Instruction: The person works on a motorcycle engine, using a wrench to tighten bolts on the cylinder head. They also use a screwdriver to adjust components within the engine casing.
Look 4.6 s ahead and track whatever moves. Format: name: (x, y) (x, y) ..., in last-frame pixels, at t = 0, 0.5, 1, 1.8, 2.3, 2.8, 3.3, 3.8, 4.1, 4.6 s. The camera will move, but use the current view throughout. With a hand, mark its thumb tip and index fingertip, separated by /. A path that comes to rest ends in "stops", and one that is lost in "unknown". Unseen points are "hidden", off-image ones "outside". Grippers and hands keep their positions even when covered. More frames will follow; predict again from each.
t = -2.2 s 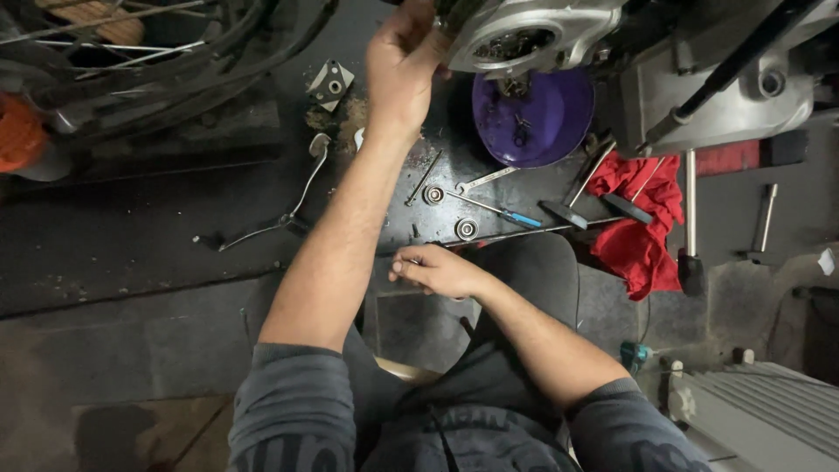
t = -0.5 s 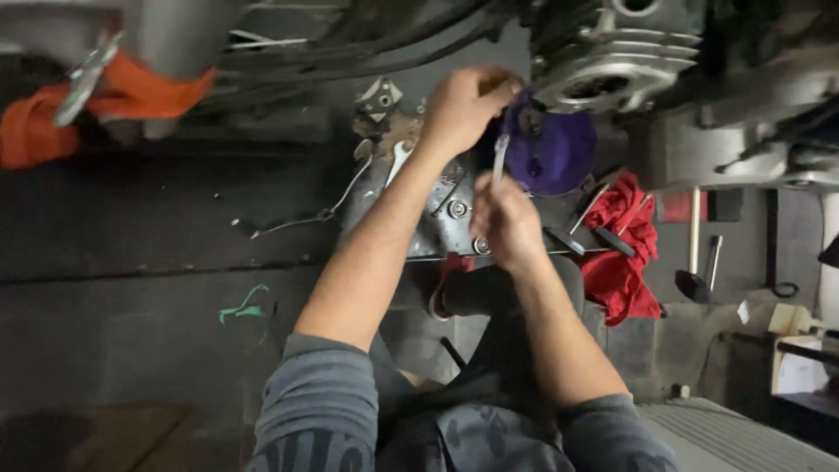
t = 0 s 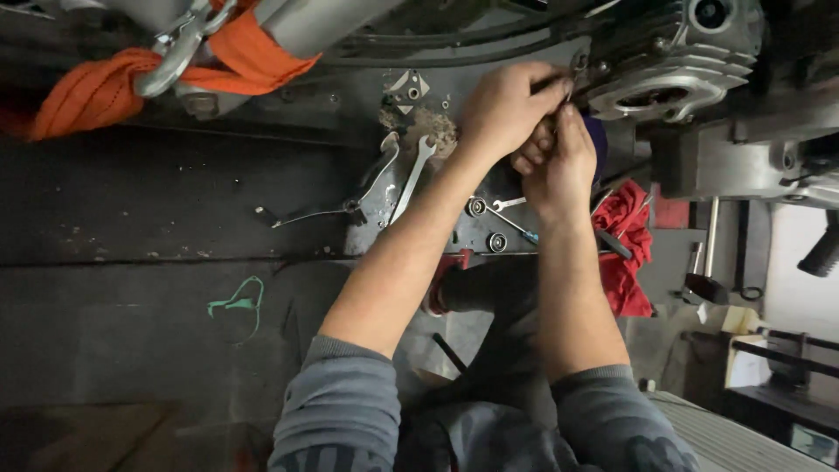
small silver ring wrench: (565, 102) (569, 88) hidden hidden (508, 189) (498, 186) stops
left hand: (567, 84)/(567, 74) (570, 88)/(563, 80) (574, 82)/(572, 65) (571, 79)/(571, 54) (571, 79)/(570, 61) (562, 80)/(563, 56) (563, 81)/(564, 61) stops
right hand: (572, 106)/(554, 118) (563, 107)/(557, 79) (553, 106)/(540, 94) (514, 107)/(518, 94) (492, 197)/(484, 198) (484, 195)/(476, 199) stops

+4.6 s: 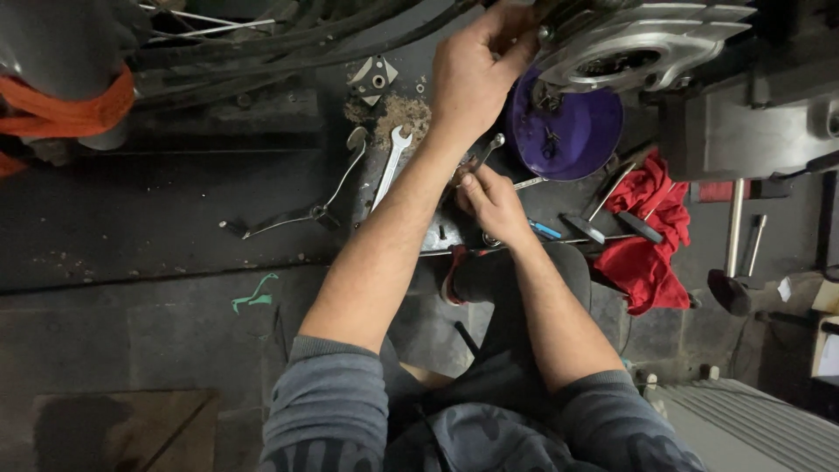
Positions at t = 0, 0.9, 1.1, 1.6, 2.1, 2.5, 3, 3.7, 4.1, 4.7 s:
small silver ring wrench: (481, 160) hidden hidden hidden hidden hidden (558, 77) (537, 130) stops
left hand: (533, 32)/(533, 12) (555, 30)/(551, 12) (543, 30)/(545, 4) (553, 14)/outside (559, 17)/(555, 5) (567, 17)/(568, 4) (559, 10)/(572, 11) (565, 9)/(573, 11) (565, 9)/(573, 11) (571, 9)/(575, 14)
right hand: (463, 175)/(459, 179) (508, 63)/(523, 42) (516, 55)/(543, 28) (531, 33)/(570, 0) (547, 49)/(534, 45) (563, 65)/(523, 57) (561, 97)/(537, 121) (544, 142)/(525, 166) stops

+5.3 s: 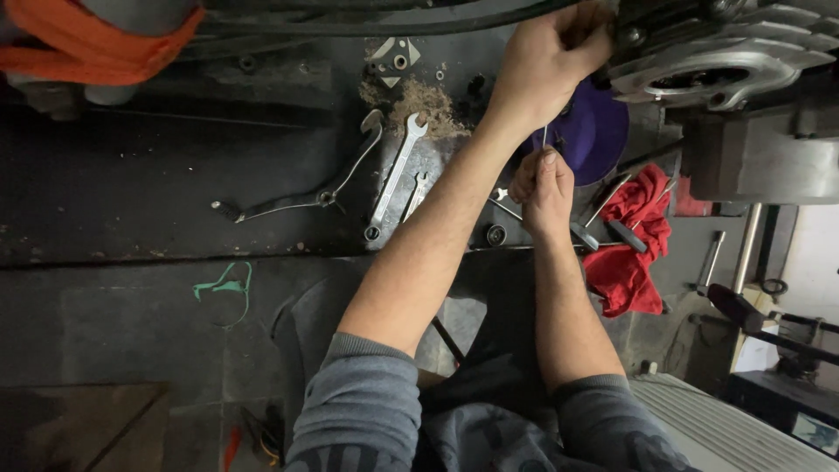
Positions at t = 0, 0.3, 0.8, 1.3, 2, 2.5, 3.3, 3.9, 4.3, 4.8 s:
small silver ring wrench: (544, 140) (540, 140) (534, 142) (530, 144) (592, 94) (604, 79) hidden hidden hidden (522, 152)
left hand: (610, 36)/(613, 31) (601, 39)/(599, 40) (614, 42)/(616, 16) (609, 42)/(613, 16) (608, 65)/(602, 64) (612, 53)/(624, 49) (604, 40)/(602, 41) (609, 27)/outside (564, 26)/outside (579, 37)/(581, 13)
right hand: (553, 152)/(532, 173) (549, 151)/(530, 172) (545, 153)/(527, 173) (540, 153)/(521, 176) (593, 105)/(559, 119) (598, 94)/(569, 92) (551, 82)/(546, 67) (545, 45)/(542, 23) (513, 63)/(519, 46) (497, 157)/(497, 140)

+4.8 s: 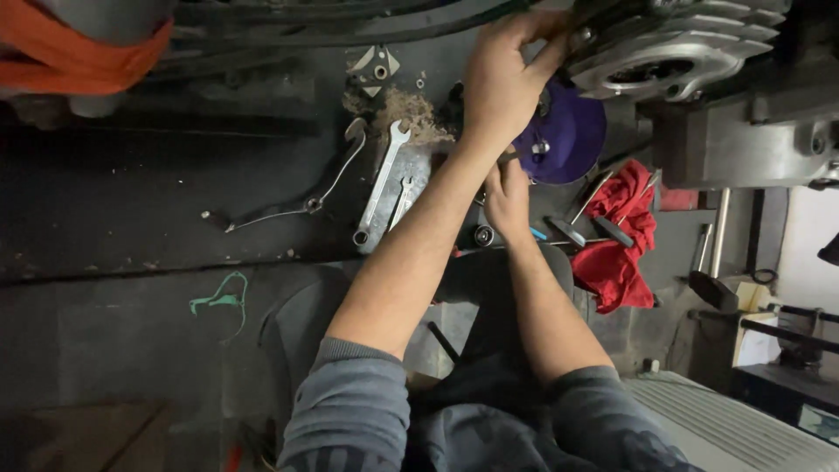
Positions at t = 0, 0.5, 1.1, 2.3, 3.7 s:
small silver ring wrench: (516, 153) hidden hidden (588, 91) hidden
left hand: (567, 37)/(568, 14) (567, 40)/(566, 17) (563, 36)/(563, 12) (596, 57)/(602, 60) (573, 68)/(571, 38)
right hand: (492, 159)/(492, 142) (472, 174)/(471, 165) (475, 166)/(471, 158) (582, 105)/(558, 114) (531, 89)/(531, 79)

